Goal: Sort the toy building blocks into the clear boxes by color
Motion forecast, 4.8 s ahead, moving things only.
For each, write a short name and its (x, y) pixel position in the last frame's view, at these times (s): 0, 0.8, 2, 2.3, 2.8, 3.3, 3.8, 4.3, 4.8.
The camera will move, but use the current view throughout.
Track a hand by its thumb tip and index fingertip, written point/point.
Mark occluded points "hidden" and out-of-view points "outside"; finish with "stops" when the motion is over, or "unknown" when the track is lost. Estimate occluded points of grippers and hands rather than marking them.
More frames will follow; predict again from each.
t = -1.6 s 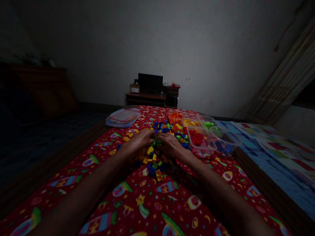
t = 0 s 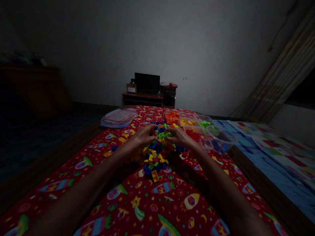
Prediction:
left hand: (157, 138)/(159, 129) (140, 126)/(141, 126) unknown
right hand: (166, 138)/(163, 135) (200, 115)/(200, 113) (165, 137)/(161, 140) (151, 148)/(145, 147) (163, 141)/(161, 142) (158, 140)/(158, 145) (170, 132)/(169, 135) (157, 143)/(157, 138) (166, 137)/(165, 137)

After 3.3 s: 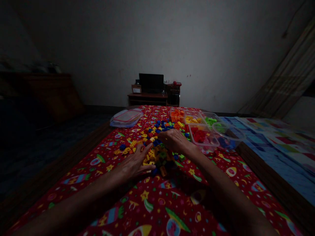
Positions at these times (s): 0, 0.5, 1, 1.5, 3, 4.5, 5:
pile of mixed-color toy blocks: (157, 148) (164, 150) (161, 148) stops
bunch of yellow blocks: hidden hidden hidden hidden (176, 126) (197, 110) hidden
left hand: (152, 166)/(152, 146) (169, 135)/(167, 125) (161, 128)/(162, 126) (158, 129)/(160, 128) (164, 141)/(165, 142) (167, 148)/(170, 144) (162, 138)/(165, 137)
right hand: (163, 138)/(163, 143) (175, 130)/(174, 133) (162, 141)/(162, 137) (171, 135)/(170, 135) (176, 122)/(174, 124) (195, 110)/(195, 110) (179, 130)/(175, 131)

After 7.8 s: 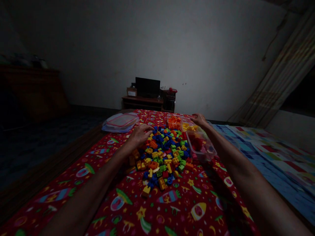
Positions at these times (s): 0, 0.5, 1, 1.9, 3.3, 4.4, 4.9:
left hand: (152, 131)/(154, 131) (146, 128)/(147, 128) unknown
right hand: (191, 119)/(191, 116) (178, 136)/(173, 136) (138, 211)/(132, 195) (178, 143)/(173, 142) (164, 146)/(162, 139) unknown

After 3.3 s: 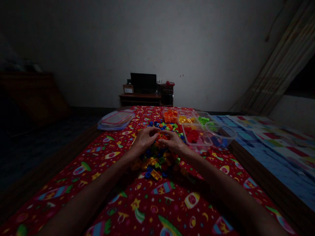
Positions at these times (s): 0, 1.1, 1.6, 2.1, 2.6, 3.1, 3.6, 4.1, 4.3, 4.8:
left hand: (159, 134)/(161, 131) (141, 123)/(144, 124) (144, 130)/(147, 129) (148, 138)/(151, 133) (147, 134)/(150, 130) (152, 143)/(155, 138) (155, 152)/(158, 147) (153, 140)/(156, 137) (151, 140)/(155, 137) (157, 144)/(159, 139)

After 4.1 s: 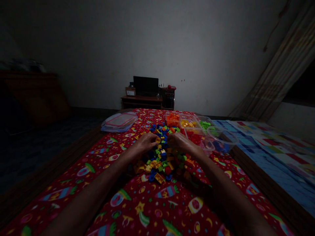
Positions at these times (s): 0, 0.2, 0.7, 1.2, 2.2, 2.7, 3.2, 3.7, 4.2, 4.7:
pile of mixed-color toy blocks: (162, 156) (162, 156) (162, 156) (162, 156) (162, 156) (162, 156) (159, 148) (159, 144) (155, 150) (155, 150)
bunch of yellow blocks: (157, 140) (156, 140) (160, 144) (162, 139) (183, 121) hidden hidden hidden hidden hidden
left hand: (157, 143)/(159, 140) (155, 143)/(158, 140) (160, 147)/(163, 143) (164, 142)/(162, 134) (158, 139)/(160, 137) (153, 135)/(156, 134) (140, 150)/(142, 138) (147, 166)/(146, 148) (145, 134)/(146, 133) (140, 145)/(141, 144)
right hand: (170, 144)/(169, 146) (169, 148)/(166, 148) (170, 150)/(169, 150) (162, 144)/(160, 139) (181, 123)/(181, 125) (186, 114)/(187, 114) (166, 183)/(157, 169) (157, 172)/(150, 167) (166, 143)/(160, 137) (148, 145)/(144, 144)

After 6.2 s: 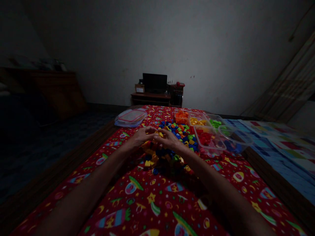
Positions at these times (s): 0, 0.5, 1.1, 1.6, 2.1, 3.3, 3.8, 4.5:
bunch of yellow blocks: (160, 134) (163, 132) (166, 131) (175, 122) (202, 112) hidden hidden hidden
left hand: (159, 135)/(157, 133) (149, 137)/(148, 137) (155, 136)/(152, 133) (162, 134)/(161, 129) (147, 131)/(148, 131) (158, 134)/(157, 133) (161, 132)/(159, 131) (161, 137)/(160, 136)
right hand: (155, 137)/(154, 133) (158, 135)/(161, 130) (160, 131)/(164, 131) (171, 125)/(172, 123) (196, 115)/(201, 111) (161, 135)/(159, 135) (176, 135)/(173, 134) (168, 138)/(168, 138)

